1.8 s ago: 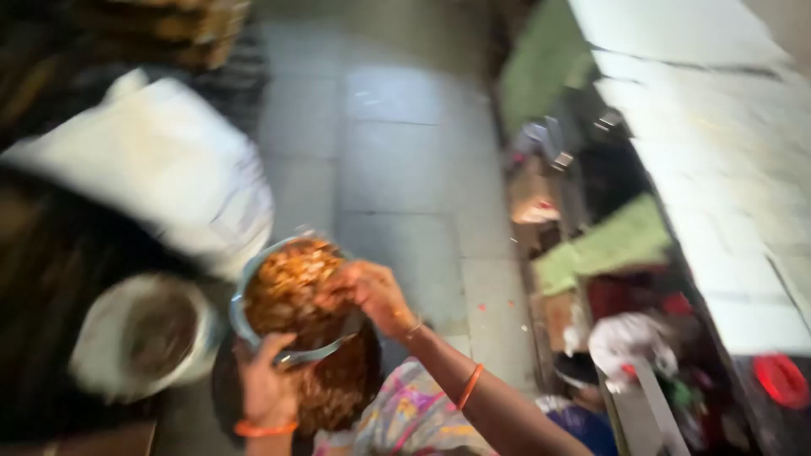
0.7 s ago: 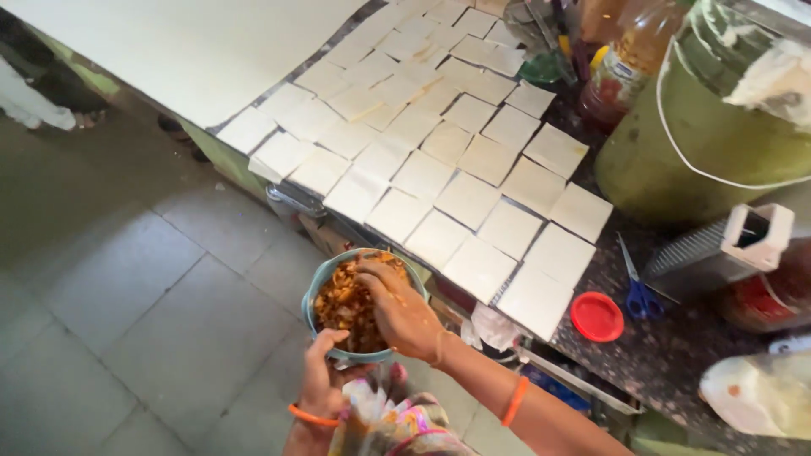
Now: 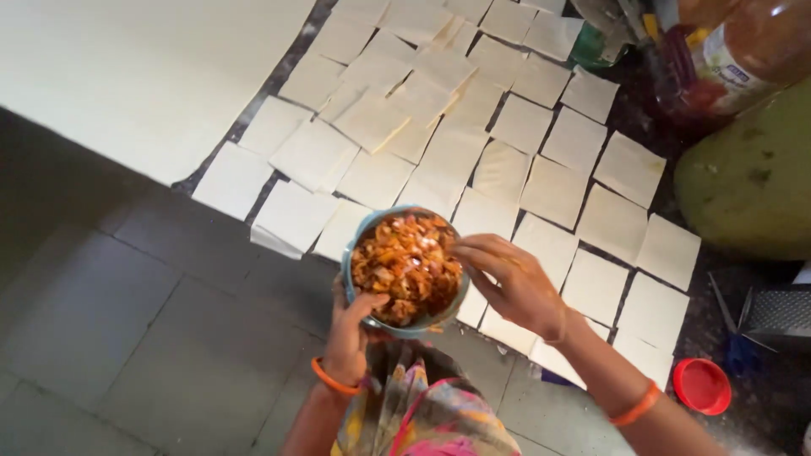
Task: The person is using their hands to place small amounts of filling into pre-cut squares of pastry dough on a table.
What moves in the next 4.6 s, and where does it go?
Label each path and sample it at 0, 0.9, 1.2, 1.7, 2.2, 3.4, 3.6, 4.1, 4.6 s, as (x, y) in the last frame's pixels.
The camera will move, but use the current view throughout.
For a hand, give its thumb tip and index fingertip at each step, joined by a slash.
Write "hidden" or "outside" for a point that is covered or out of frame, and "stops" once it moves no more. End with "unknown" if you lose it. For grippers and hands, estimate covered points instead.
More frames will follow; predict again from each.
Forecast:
blue bowl of filling: (405, 270) (421, 229) (406, 252) (390, 262) (381, 243) (419, 209) (417, 211) (412, 218) (390, 227)
left hand: (376, 296)/(360, 269) (390, 237)/(381, 237) (377, 267)/(363, 262) (358, 278)/(349, 270) (335, 245)/(340, 237) (387, 209)/(380, 214) (384, 213)/(377, 217) (380, 220)/(373, 223) (358, 236)/(348, 235)
right hand: (462, 271)/(451, 249) (480, 138)/(470, 133) (467, 152)/(448, 137) (469, 124)/(467, 118) (386, 297)/(368, 290) (539, 148)/(529, 146) (571, 177)/(561, 167) (555, 163)/(559, 160) (465, 153)/(467, 142)

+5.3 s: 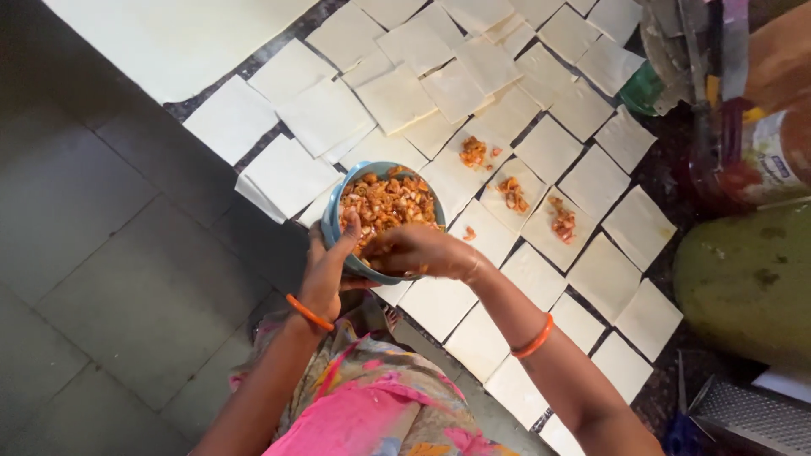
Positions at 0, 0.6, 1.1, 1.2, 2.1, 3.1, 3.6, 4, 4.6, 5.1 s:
blue bowl of filling: (385, 222) (323, 226) (345, 230) (345, 225) (378, 229) (383, 233) (413, 192) (378, 188) (379, 191) (382, 195)
left hand: (352, 219)/(342, 218) (284, 234)/(277, 227) (310, 234)/(299, 222) (305, 231)/(297, 220) (341, 229)/(331, 216) (337, 229)/(337, 221) (367, 191)/(367, 187) (341, 193)/(334, 189) (344, 183)/(332, 189) (348, 195)/(331, 194)
right hand: (378, 268)/(363, 259) (430, 201)/(423, 191) (396, 214)/(360, 198) (392, 238)/(374, 218) (489, 246)/(484, 230) (375, 283)/(362, 271) (532, 120)/(522, 96) (520, 108)/(523, 95) (549, 75)/(553, 64) (525, 85)/(526, 72)

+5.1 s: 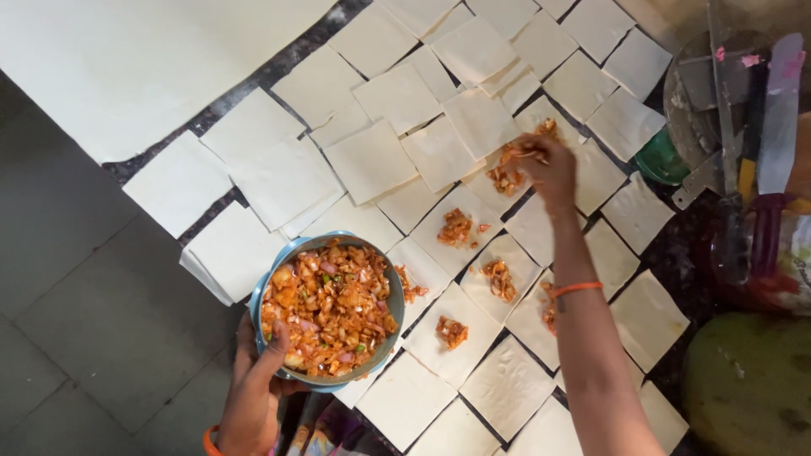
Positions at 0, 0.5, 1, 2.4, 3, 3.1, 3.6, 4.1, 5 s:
blue bowl of filling: (328, 309) (333, 311) (345, 318) (371, 186) (381, 186) (385, 186) (387, 198) (383, 222) (492, 237)
left hand: (278, 324)/(270, 300) (284, 323)/(279, 302) (292, 324)/(297, 296) (310, 188)/(312, 189) (341, 161)/(326, 167) (348, 162)/(333, 167) (343, 177)/(334, 178) (336, 215)/(331, 198) (457, 224)/(443, 207)
right hand: (521, 155)/(523, 139) (510, 173)/(512, 160) (393, 282)/(366, 250) (602, 141)/(608, 134) (605, 168)/(614, 156) (602, 171)/(611, 167) (572, 202)/(574, 187) (574, 198)/(572, 187) (646, 234)/(647, 212)

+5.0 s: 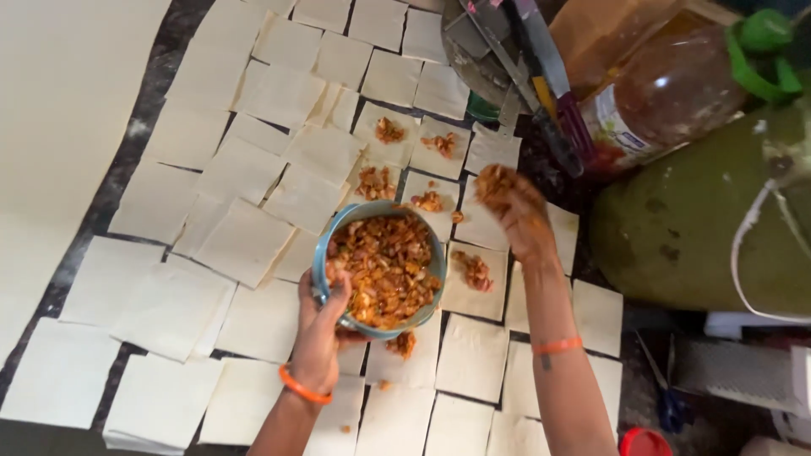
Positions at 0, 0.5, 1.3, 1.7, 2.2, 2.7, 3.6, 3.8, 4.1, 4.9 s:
blue bowl of filling: (380, 269) (351, 268) (360, 285) (348, 297) (339, 296) (325, 297) (356, 327) (386, 307) (441, 286) (416, 296)
left hand: (342, 279)/(330, 265) (314, 278)/(297, 267) (321, 297)/(304, 283) (310, 313)/(294, 297) (298, 314)/(284, 299) (285, 316)/(271, 298) (300, 343)/(307, 322) (339, 312)/(338, 299) (403, 290)/(394, 278) (378, 307)/(372, 294)
right hand: (497, 192)/(489, 174) (516, 149)/(518, 144) (507, 211)/(508, 204) (456, 219)/(450, 207) (447, 164)/(443, 152) (465, 135)/(455, 131) (338, 394)/(330, 381) (393, 367)/(387, 357) (547, 260)/(518, 253) (545, 306)/(543, 287)

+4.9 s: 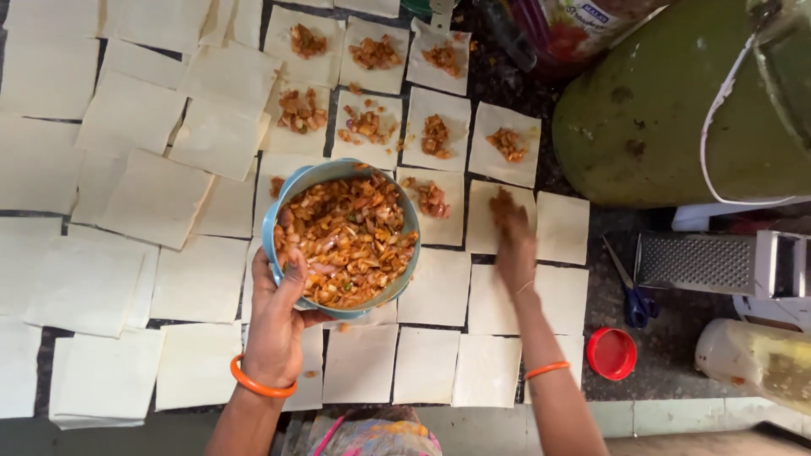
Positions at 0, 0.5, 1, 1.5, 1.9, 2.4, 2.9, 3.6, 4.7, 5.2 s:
blue bowl of filling: (342, 238) (343, 296) (413, 370) (498, 341) (497, 358) (503, 392) (488, 402) (430, 444) (410, 438) outside
left hand: (293, 257)/(293, 243) (298, 317)/(288, 286) (388, 388)/(354, 332) (475, 364)/(443, 332) (476, 392)/(442, 361) (485, 429)/(444, 389) (480, 435)/(434, 398) outside/(376, 452) outside/(353, 446) outside
right hand: (505, 227)/(501, 207) (515, 230)/(501, 220) (411, 410)/(406, 385) (597, 238)/(586, 224) (629, 240)/(615, 236) (580, 314)/(578, 307) (482, 430)/(460, 412) (515, 316)/(499, 311) (486, 351)/(457, 327) (474, 281)/(463, 274)

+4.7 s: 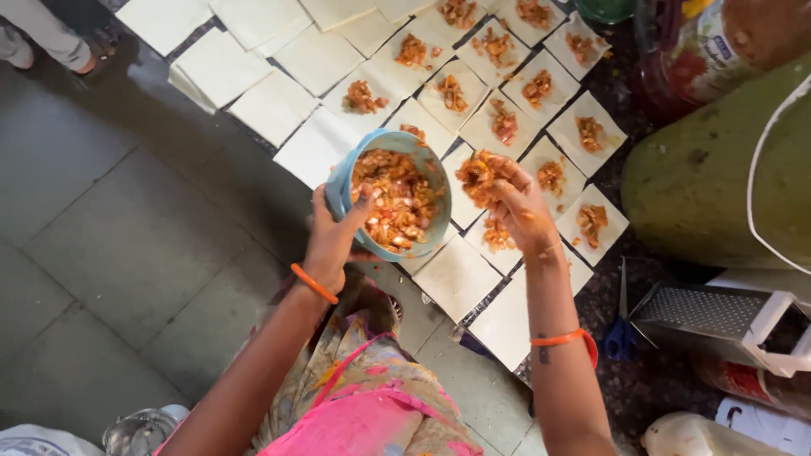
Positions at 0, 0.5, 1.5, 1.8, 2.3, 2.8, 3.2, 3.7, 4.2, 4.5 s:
blue bowl of filling: (390, 195) (339, 202) (305, 223) (291, 203) (240, 203) (249, 207) (333, 224) (398, 245) (356, 237) (349, 237)
left hand: (368, 192)/(344, 184) (300, 206)/(288, 199) (271, 222)/(264, 204) (260, 200)/(250, 181) (195, 204)/(197, 192) (204, 207)/(207, 193) (281, 214)/(292, 203) (371, 239)/(362, 213) (322, 235)/(315, 212) (314, 232)/(308, 209)
right hand: (487, 183)/(475, 160) (503, 174)/(497, 167) (340, 224)/(325, 195) (288, 252)/(284, 241) (363, 188)/(359, 167) (328, 178)/(318, 169) (299, 276)/(279, 252) (479, 269)/(460, 251) (491, 279)/(489, 268) (517, 332)/(514, 311)

